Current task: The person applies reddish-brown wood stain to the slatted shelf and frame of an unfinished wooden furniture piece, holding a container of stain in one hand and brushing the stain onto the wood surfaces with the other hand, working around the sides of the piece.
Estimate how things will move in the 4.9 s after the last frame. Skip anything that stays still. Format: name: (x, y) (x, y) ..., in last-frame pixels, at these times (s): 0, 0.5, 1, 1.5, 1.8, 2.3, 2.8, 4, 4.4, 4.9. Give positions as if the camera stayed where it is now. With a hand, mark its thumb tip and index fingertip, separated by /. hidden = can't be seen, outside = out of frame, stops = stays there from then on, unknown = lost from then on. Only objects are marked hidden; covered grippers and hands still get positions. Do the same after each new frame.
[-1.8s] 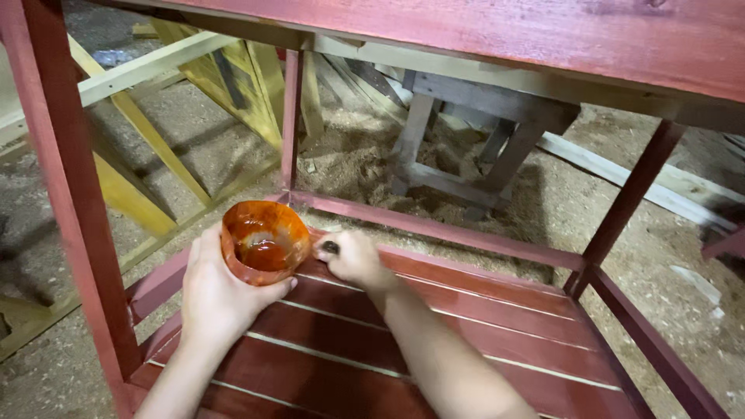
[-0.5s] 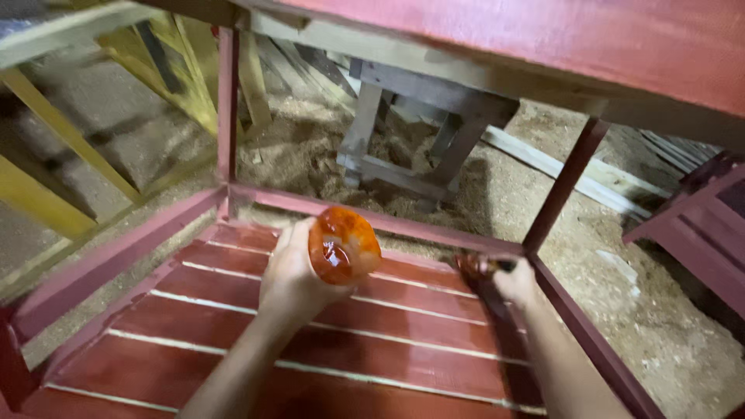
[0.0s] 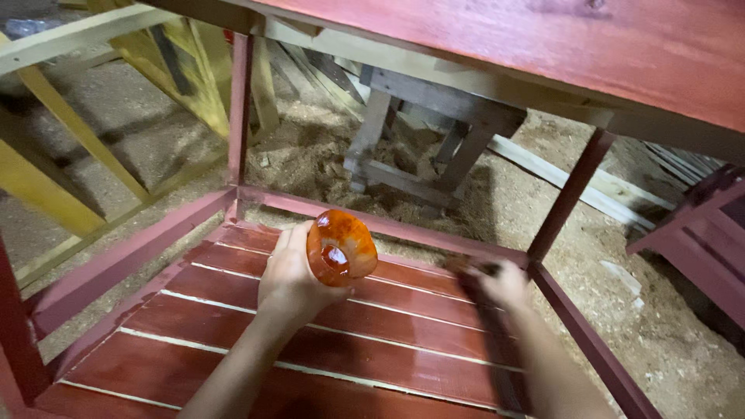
orange plastic stain cup: (341, 248) (333, 254) (350, 260) (394, 266) (399, 272) (380, 252) (358, 250) (232, 240) (205, 243) (200, 249)
paintbrush with yellow and black handle: (471, 268) (476, 272) (449, 263) (460, 266) (442, 270) (494, 258) (497, 278) (310, 233) (382, 241) (376, 233)
left hand: (349, 289)/(321, 223) (337, 283)/(315, 230) (355, 298)/(329, 236) (394, 307)/(380, 239) (397, 308)/(384, 243) (383, 291)/(358, 233) (364, 292)/(336, 228) (254, 277)/(208, 221) (231, 278)/(182, 225) (224, 291)/(176, 235)
right hand: (470, 269)/(471, 261) (473, 269)/(472, 266) (449, 262)/(451, 258) (464, 268)/(459, 254) (436, 274)/(429, 262) (496, 257)/(493, 249) (491, 282)/(490, 271) (311, 234)/(315, 228) (374, 242)/(374, 238) (373, 224)/(382, 230)

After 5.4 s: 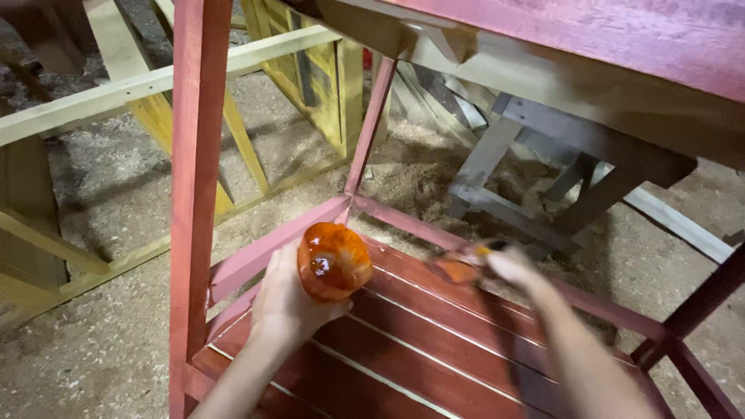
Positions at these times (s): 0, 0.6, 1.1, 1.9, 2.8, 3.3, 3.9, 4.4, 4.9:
orange plastic stain cup: (334, 262) (321, 266) (316, 271) (311, 266) (308, 268) (315, 265) (323, 258) (315, 278) (308, 278)
paintbrush with yellow and black handle: (468, 261) (364, 225) (357, 226) (408, 252) (412, 238) (370, 219) (554, 321) (394, 248) (362, 225)
left hand: (348, 304)/(312, 235) (338, 304)/(296, 241) (332, 308)/(293, 241) (332, 313)/(295, 248) (330, 314)/(292, 246) (334, 310)/(298, 244) (344, 301)/(311, 242) (337, 320)/(302, 253) (327, 322)/(293, 252)
right hand: (469, 246)/(475, 264) (367, 229)/(367, 222) (359, 232)/(357, 226) (407, 259)/(399, 256) (412, 232)/(413, 235) (370, 213)/(375, 215) (564, 297)/(571, 319) (412, 242)/(409, 245) (374, 220)/(377, 225)

